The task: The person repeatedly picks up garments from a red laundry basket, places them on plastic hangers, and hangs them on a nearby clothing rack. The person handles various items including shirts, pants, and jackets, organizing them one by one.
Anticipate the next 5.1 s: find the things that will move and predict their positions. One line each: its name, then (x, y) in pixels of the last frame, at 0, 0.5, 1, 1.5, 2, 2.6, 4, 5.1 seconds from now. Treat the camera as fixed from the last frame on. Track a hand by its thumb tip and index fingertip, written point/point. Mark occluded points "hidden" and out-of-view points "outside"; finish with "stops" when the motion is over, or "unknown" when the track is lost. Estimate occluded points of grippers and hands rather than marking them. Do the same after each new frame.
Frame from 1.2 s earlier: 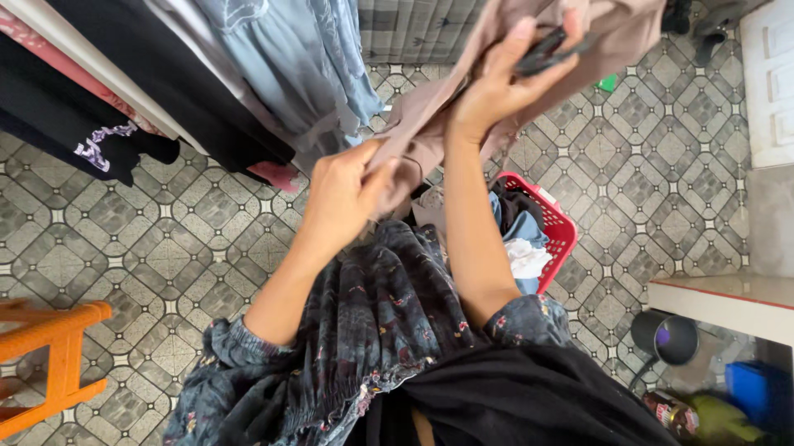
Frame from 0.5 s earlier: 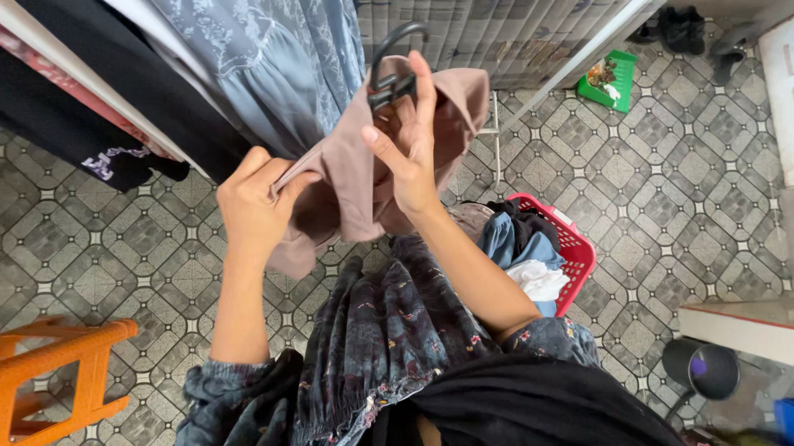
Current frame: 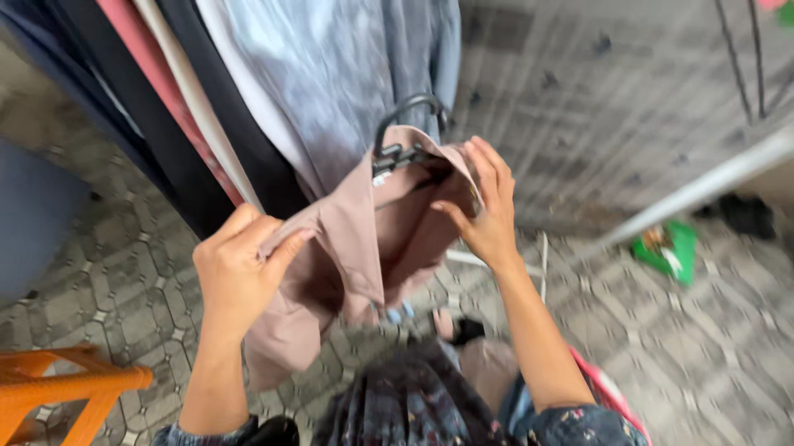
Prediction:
tan uniform shirt with badges: (360, 248) (323, 117) (265, 54) (292, 62) (284, 105) (334, 97) (309, 173) (368, 211)
black plastic hanger: (399, 157) outside outside outside outside hidden hidden hidden
left hand: (308, 231)/(279, 232) outside outside outside (352, 72)/(339, 70) (232, 69)/(204, 108) (330, 272)/(328, 272) (384, 372)/(386, 364)
right hand: (440, 197)/(474, 147) outside outside outside outside (343, 40)/(334, 5) (423, 240)/(426, 209) (461, 417)/(473, 411)

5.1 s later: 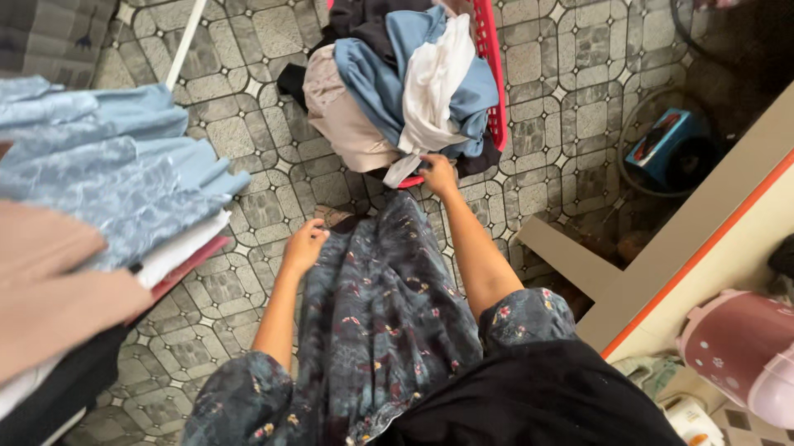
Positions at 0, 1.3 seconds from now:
white garment: (433, 93) (340, 131)
right hand: (412, 167)/(414, 148) (357, 196)/(346, 164)

